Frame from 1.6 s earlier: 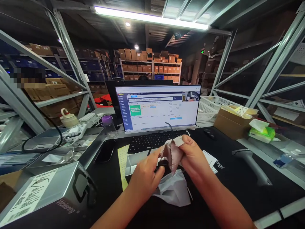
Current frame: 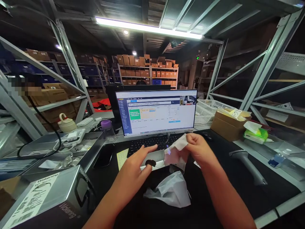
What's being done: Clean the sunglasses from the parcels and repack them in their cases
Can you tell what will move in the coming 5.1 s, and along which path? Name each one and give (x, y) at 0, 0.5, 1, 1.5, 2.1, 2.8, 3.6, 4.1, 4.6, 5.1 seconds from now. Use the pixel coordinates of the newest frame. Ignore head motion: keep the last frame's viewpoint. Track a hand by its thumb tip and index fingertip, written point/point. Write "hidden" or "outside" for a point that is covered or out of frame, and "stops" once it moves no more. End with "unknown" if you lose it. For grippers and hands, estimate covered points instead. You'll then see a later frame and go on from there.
black-framed clear-lens sunglasses: (160, 156) (156, 152) (160, 154) (161, 151) (153, 165) (161, 171) (156, 173) (157, 176) (160, 162) (163, 150)
light grey cleaning cloth: (176, 153) (172, 152) (166, 158) (162, 158) (181, 165) (173, 174) (164, 185) (162, 189) (166, 179) (170, 159)
left hand: (147, 162)/(156, 146) (143, 161)/(152, 144) (154, 162)/(159, 143) (152, 165)/(157, 143) (133, 171)/(151, 153) (142, 180)/(161, 162) (150, 169)/(159, 162) (154, 172)/(160, 165) (160, 169)/(165, 165) (161, 174)/(160, 153)
right hand: (180, 144)/(195, 146) (178, 154)/(192, 155) (165, 154)/(179, 157) (163, 163)/(175, 168) (187, 162)/(200, 157) unknown

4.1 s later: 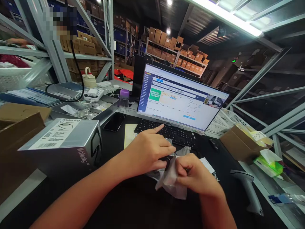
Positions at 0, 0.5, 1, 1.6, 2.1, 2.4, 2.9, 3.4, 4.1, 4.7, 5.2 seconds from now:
black-framed clear-lens sunglasses: (168, 162) (176, 151) (183, 140) (192, 146) (182, 142) (181, 141) (182, 142) (181, 148) (184, 141) (181, 161) (178, 169)
light grey cleaning cloth: (169, 175) (175, 168) (189, 152) (207, 160) (185, 152) (185, 147) (181, 149) (193, 148) (197, 150) (199, 163) (188, 176)
left hand: (167, 157)/(175, 153) (175, 158)/(180, 156) (172, 162)/(180, 142) (174, 155)/(180, 160) (172, 154)/(176, 160) (174, 152)/(177, 152) (171, 151)/(174, 155) (171, 155)/(176, 159) (173, 148)/(174, 153) (167, 155)/(170, 161) (171, 164)/(170, 171)
right hand: (173, 179)/(187, 178) (185, 170)/(193, 171) (188, 159)/(198, 162) (207, 145)/(219, 156) (182, 159)/(192, 174) (182, 154)/(194, 162) (175, 162)/(183, 175) (196, 141)/(198, 153) (197, 144)/(209, 152) (200, 165)/(216, 166) (190, 170)/(204, 168)

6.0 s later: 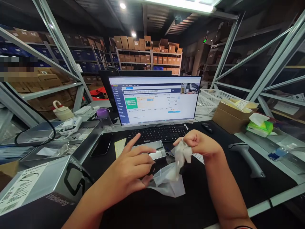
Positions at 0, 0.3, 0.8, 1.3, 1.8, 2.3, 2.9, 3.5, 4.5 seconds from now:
black-framed clear-lens sunglasses: (164, 164) (163, 164) (156, 155) (132, 139) (150, 134) (154, 130) (181, 104) (181, 103) (171, 111)
light grey cleaning cloth: (182, 156) (191, 146) (197, 147) stops
translucent white sleeve bag: (169, 183) (169, 183) (169, 183) (169, 183) (169, 183) (169, 183) (171, 179) (162, 182) (156, 200)
left hand: (151, 169)/(150, 176) (144, 168)/(144, 176) (142, 160)/(144, 161) (128, 138)/(131, 137) (135, 156)/(147, 135) (144, 169)/(143, 161) (170, 179)/(167, 156) (152, 183)/(158, 185) (152, 211)/(154, 180)
right hand: (184, 153)/(198, 142) (192, 140)/(200, 136) (196, 135)/(198, 134) (149, 156)/(138, 154) (168, 137)/(161, 137) (177, 130)/(173, 130) (193, 119)/(194, 122) (196, 117)/(195, 120) (185, 122)/(185, 125)

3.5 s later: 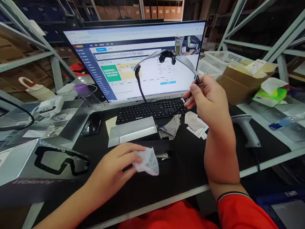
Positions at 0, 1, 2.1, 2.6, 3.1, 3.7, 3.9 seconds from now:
black-framed clear-lens sunglasses: (167, 62) (155, 77) (116, 148) (118, 139) (153, 129) (186, 175) (187, 177)
translucent white sleeve bag: (147, 161) (145, 175) (143, 171) (143, 171) (148, 166) (151, 170) (151, 171)
left hand: (136, 162)/(142, 164) (139, 183)/(139, 159) (92, 150)/(102, 148) (105, 143)/(107, 136) (151, 177)/(141, 188) (149, 174)/(146, 190) (147, 175)/(148, 191)
right hand: (189, 83)/(188, 89) (175, 92)/(175, 97) (139, 125)/(135, 127) (130, 129)/(132, 125) (173, 133)/(169, 130) (215, 179)/(209, 175) (211, 188)/(206, 184)

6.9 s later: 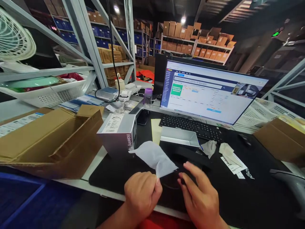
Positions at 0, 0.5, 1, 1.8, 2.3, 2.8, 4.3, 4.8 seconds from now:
translucent white sleeve bag: (155, 158) (174, 163) (253, 142) (254, 149) (240, 154) (215, 173) (172, 180) hidden
grey pouch with blue drawstring: (209, 148) (209, 148) (209, 148) (213, 132) (176, 144) (170, 141) (158, 159) (173, 158)
left hand: (155, 177)/(156, 192) (184, 198)/(178, 209) (198, 153)/(201, 154) (210, 119)/(210, 118) (178, 156)/(178, 156) (173, 159)/(180, 148) (157, 181)/(171, 167) (162, 184)/(166, 179)
right hand: (186, 182)/(179, 176) (188, 173)/(179, 166) (255, 153)/(254, 150) (256, 158)/(257, 155) (242, 163)/(246, 162) (225, 177)/(224, 176) (180, 174)/(175, 179) (189, 163)/(183, 163)

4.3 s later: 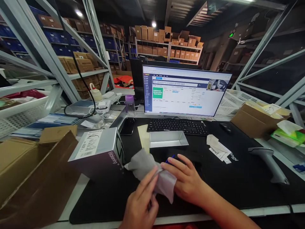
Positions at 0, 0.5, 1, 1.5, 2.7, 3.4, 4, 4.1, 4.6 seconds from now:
grey pouch with blue drawstring: (149, 170) (164, 164) (169, 177) (170, 171) (195, 145) (212, 144) (172, 163) stops
left hand: (152, 194)/(163, 175) (157, 195)/(161, 189) (174, 223)/(175, 222) (151, 189)/(148, 173) (173, 176)/(172, 161) (167, 192)/(178, 179) (166, 198)/(175, 185) (166, 199)/(174, 187) (166, 198)/(175, 189)
right hand: (173, 179)/(169, 186) (181, 165)/(174, 167) (185, 173)/(186, 174) (216, 147)/(214, 149) (195, 157)/(193, 141) (208, 150)/(211, 139) (185, 162)/(174, 156) (182, 162)/(172, 152) (177, 173)/(172, 155)

